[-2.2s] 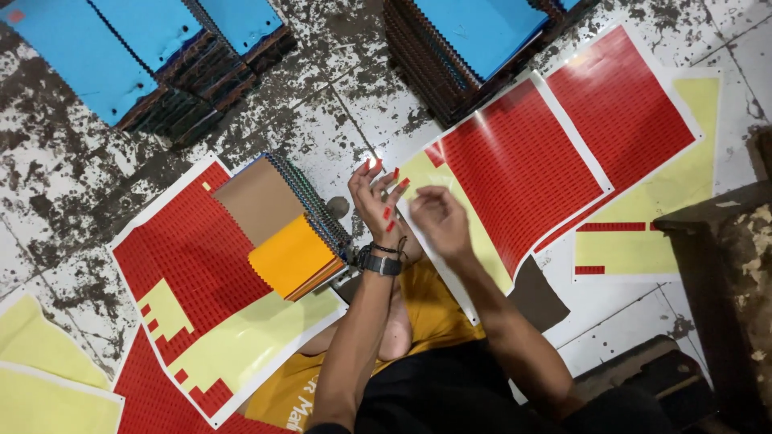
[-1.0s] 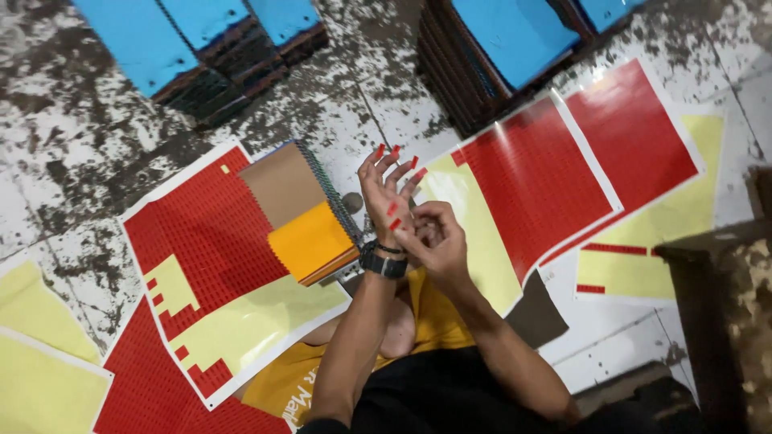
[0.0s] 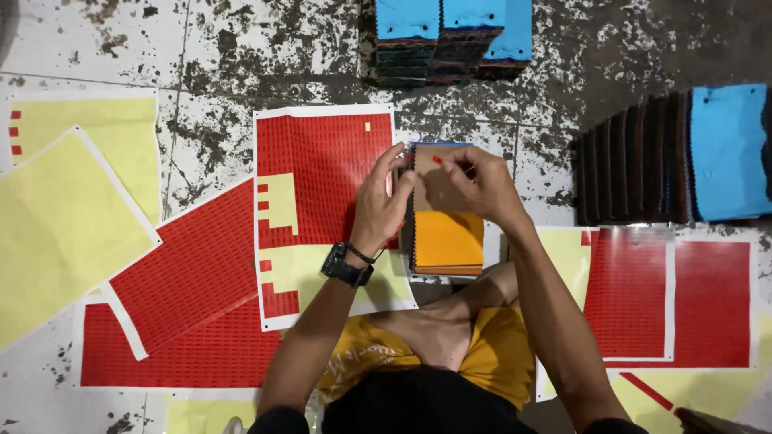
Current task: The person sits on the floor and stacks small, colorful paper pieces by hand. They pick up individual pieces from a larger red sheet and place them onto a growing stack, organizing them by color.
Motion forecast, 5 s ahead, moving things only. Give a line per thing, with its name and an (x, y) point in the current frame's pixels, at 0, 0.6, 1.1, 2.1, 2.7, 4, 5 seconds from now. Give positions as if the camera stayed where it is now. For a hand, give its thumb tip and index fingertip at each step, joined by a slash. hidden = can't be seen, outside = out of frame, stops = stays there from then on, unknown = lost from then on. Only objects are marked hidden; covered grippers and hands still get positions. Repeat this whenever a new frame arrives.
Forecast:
small red sticker: (438, 159) (424, 154) (424, 151) hidden hidden hidden hidden
left hand: (412, 176)/(405, 146) (411, 176)/(414, 171) (411, 171)/(422, 158) (408, 180)/(413, 140) (408, 163)/(419, 159) (408, 175)/(423, 142) (399, 173)/(416, 156)
right hand: (445, 168)/(445, 164) (431, 161)/(429, 160) (438, 158)/(433, 139) (436, 159)/(432, 160) (427, 168)/(436, 165) (433, 172)/(430, 169) (440, 155)/(442, 159)

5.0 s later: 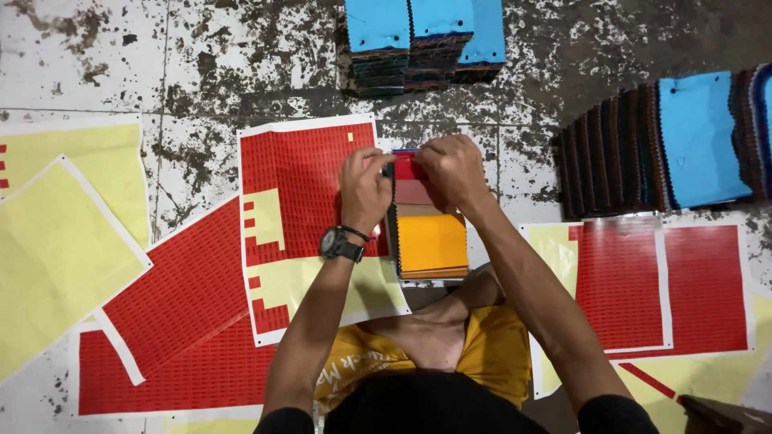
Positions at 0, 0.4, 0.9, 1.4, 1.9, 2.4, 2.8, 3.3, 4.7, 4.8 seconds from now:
small red sticker: hidden hidden (392, 176) (398, 176) (404, 164) hidden hidden hidden hidden hidden
left hand: (378, 179)/(394, 161) (359, 172)/(368, 151) (377, 169)/(384, 146) (388, 170)/(394, 149) (381, 173)/(390, 156) (388, 178)/(403, 163) (376, 181)/(388, 164) (404, 147)/(404, 139) (373, 156)/(379, 146) (375, 150)/(382, 141)
right hand: (418, 159)/(420, 162) (414, 159)/(422, 161) (412, 178)/(410, 171) (410, 183)/(406, 180) (415, 172)/(412, 172) (412, 173)/(415, 167) (415, 156)/(424, 162) (408, 188)/(403, 183) (421, 172)/(426, 172) (419, 201)/(418, 186)

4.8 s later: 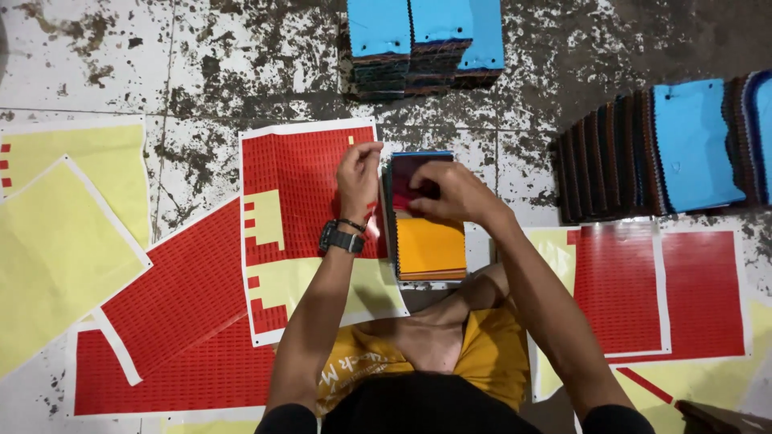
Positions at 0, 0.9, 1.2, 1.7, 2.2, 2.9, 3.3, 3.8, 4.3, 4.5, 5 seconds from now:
small red sticker: (370, 206) (404, 164) hidden hidden hidden hidden hidden hidden hidden hidden hidden
small red sticker: (368, 217) hidden hidden hidden hidden (405, 166) hidden hidden hidden hidden hidden
left hand: (375, 153)/(381, 145) (375, 174)/(387, 168) (378, 174)/(398, 169) (368, 171)/(379, 155) (393, 139)/(399, 132) (375, 169)/(387, 165) (387, 175)/(401, 170) (391, 176)/(404, 156) (388, 185)/(402, 159) (387, 193)/(401, 153) (386, 183)/(402, 170)
right hand: (417, 204)/(416, 189) (411, 166)/(408, 166) (409, 175)/(409, 173) (416, 158)/(424, 167) (406, 202)/(401, 196) (415, 168)/(413, 171) (415, 172)/(419, 156) (434, 165)/(435, 166) (429, 214)/(401, 159) (428, 178)/(411, 151) (422, 211)/(419, 203)

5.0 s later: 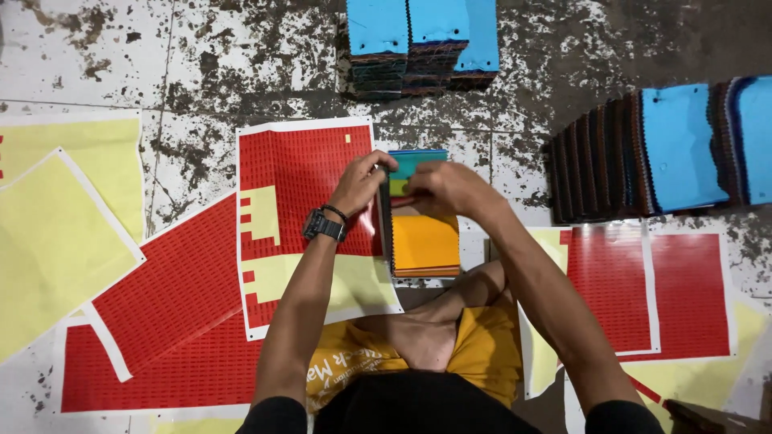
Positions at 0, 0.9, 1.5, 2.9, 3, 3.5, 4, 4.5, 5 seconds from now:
left hand: (382, 178)/(398, 165) (401, 195)/(404, 186) (402, 199)/(403, 186) (394, 191)/(403, 184) (393, 191)/(402, 183) (385, 185)/(377, 169) (386, 181)/(372, 168) (401, 192)/(379, 162) (419, 216)/(382, 176)
right hand: (417, 207)/(414, 199) (417, 214)/(418, 218) (422, 211)/(416, 203) (425, 209)/(423, 193) (424, 210)/(425, 190) (453, 183)/(454, 171) (422, 243)/(456, 162) (420, 231)/(432, 168) (428, 197)/(446, 162)

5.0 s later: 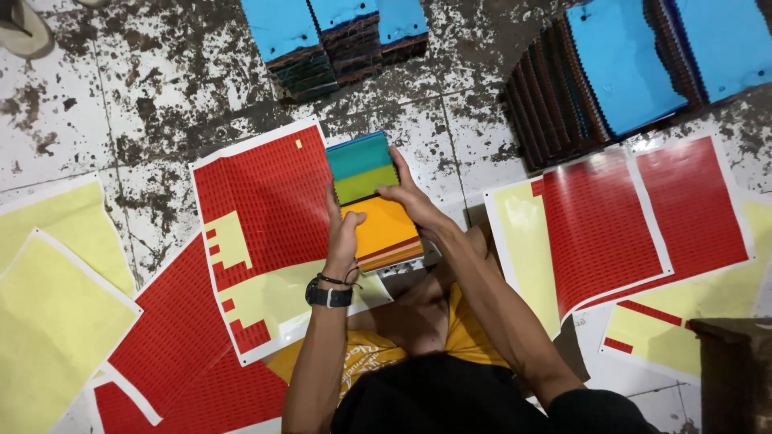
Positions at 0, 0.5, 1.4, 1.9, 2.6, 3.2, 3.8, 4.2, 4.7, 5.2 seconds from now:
red sticker sheet with a bare yellow strip: (575, 234) (575, 234) (575, 234) (590, 230) (590, 229) (593, 228) (584, 232) stops
small red sticker: hidden hidden hidden (538, 189) (514, 192) (495, 180) (485, 183) (488, 163) (374, 145) hidden
small red sticker: hidden hidden hidden hidden hidden (525, 188) (501, 195) (508, 172) (392, 168) hidden
left hand: (371, 209)/(330, 177) (368, 208)/(333, 176) (544, 250)/(547, 232) (530, 218)/(529, 206) (520, 201)/(516, 194) (516, 203)/(493, 178) (502, 208)/(484, 182) (517, 199)/(487, 161) (380, 176)/(392, 164) (311, 173)/(304, 152)
right hand: (374, 187)/(389, 145) (382, 181)/(397, 145) (540, 199)/(544, 192) (535, 201)/(538, 198) (524, 196)/(527, 195) (535, 202)/(531, 186) (516, 193)/(522, 190) (525, 198)/(522, 194) (427, 163)/(420, 151) (349, 167)/(348, 164)

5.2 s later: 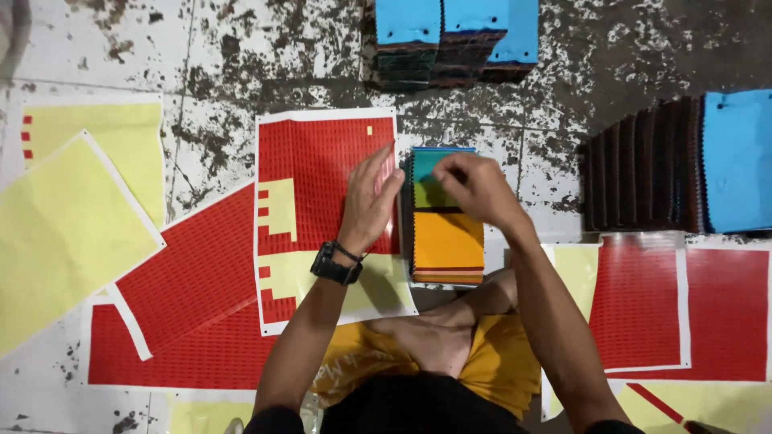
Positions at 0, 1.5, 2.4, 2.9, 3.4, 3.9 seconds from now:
left hand: (401, 173)/(394, 148) (399, 174)/(421, 168) (407, 176)/(426, 155) (399, 176)/(405, 146) (400, 180)/(408, 146) (401, 176)/(422, 164)
right hand: (435, 177)/(434, 174) (441, 165)/(441, 147) (435, 185)/(430, 182) (436, 174)/(434, 172) (437, 172)/(443, 150) (428, 174)/(433, 152)

